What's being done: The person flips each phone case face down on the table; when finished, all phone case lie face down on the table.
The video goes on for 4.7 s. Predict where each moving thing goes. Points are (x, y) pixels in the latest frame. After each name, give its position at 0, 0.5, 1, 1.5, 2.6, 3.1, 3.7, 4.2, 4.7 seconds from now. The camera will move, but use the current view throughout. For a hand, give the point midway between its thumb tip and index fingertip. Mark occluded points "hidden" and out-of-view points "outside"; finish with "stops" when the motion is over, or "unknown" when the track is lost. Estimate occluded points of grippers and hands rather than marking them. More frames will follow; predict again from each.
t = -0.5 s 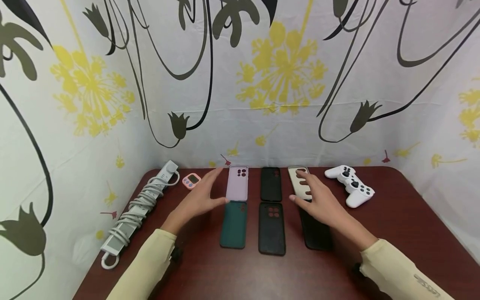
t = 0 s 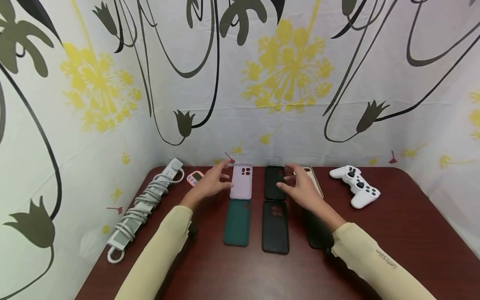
left hand: (236, 171) (237, 171) (239, 176) (239, 177) (238, 175) (238, 173) (237, 168) (243, 168) (248, 170)
right hand: (285, 173) (269, 170) (258, 175) (257, 177) (255, 178) (249, 175) (247, 173) (249, 166) (248, 169)

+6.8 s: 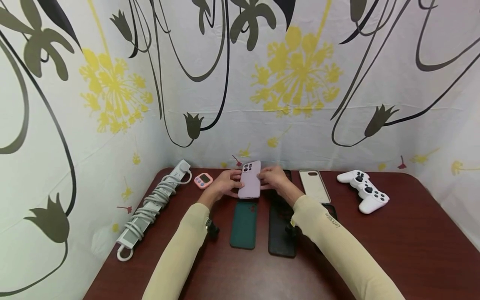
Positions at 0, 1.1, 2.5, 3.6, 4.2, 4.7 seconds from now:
left hand: (248, 178) (246, 179) (250, 174) (279, 184) (277, 182) (275, 179)
right hand: (261, 175) (261, 182) (280, 172) (296, 185) stops

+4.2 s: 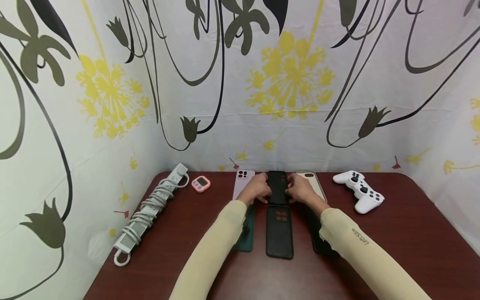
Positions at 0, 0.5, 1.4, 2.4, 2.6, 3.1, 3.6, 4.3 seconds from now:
left hand: (273, 184) (272, 181) (274, 179) (284, 180) (285, 182) (285, 182) (286, 184) (281, 182)
right hand: (291, 186) (288, 187) (284, 176) (283, 176) (284, 174) (286, 172) (288, 172) (291, 172)

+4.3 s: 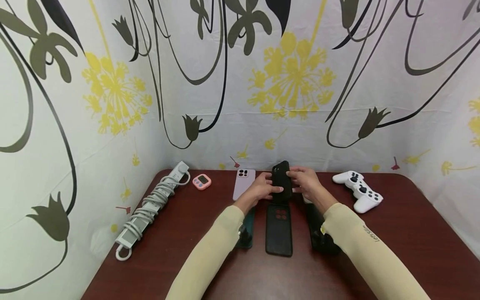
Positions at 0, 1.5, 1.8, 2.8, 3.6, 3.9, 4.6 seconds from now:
left hand: (281, 181) (275, 181) (276, 183) (274, 182) (298, 182) (308, 185) (308, 193)
right hand: (291, 171) (289, 180) (288, 180) (304, 178) (323, 183) stops

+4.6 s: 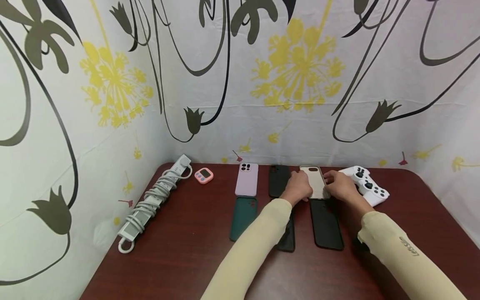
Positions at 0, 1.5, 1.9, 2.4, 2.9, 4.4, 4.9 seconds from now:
beige phone case: (315, 182) (309, 179) (306, 178) (303, 178) (306, 178) (312, 177) (315, 175)
left hand: (312, 189) (310, 182) (308, 177) (307, 174) (312, 173) (317, 176) (313, 176)
right hand: (330, 182) (321, 183) (315, 178) (313, 174) (316, 172) (320, 167) (326, 167)

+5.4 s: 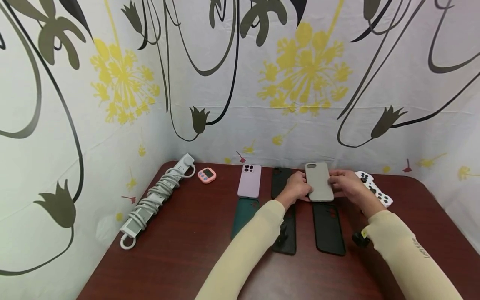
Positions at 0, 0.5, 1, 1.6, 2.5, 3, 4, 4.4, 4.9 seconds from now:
left hand: (315, 182) (312, 186) (313, 187) (312, 191) (311, 180) (313, 177) (325, 222) (327, 223) (331, 221)
right hand: (331, 175) (332, 178) (332, 180) (330, 183) (327, 190) (329, 188) (343, 219) stops

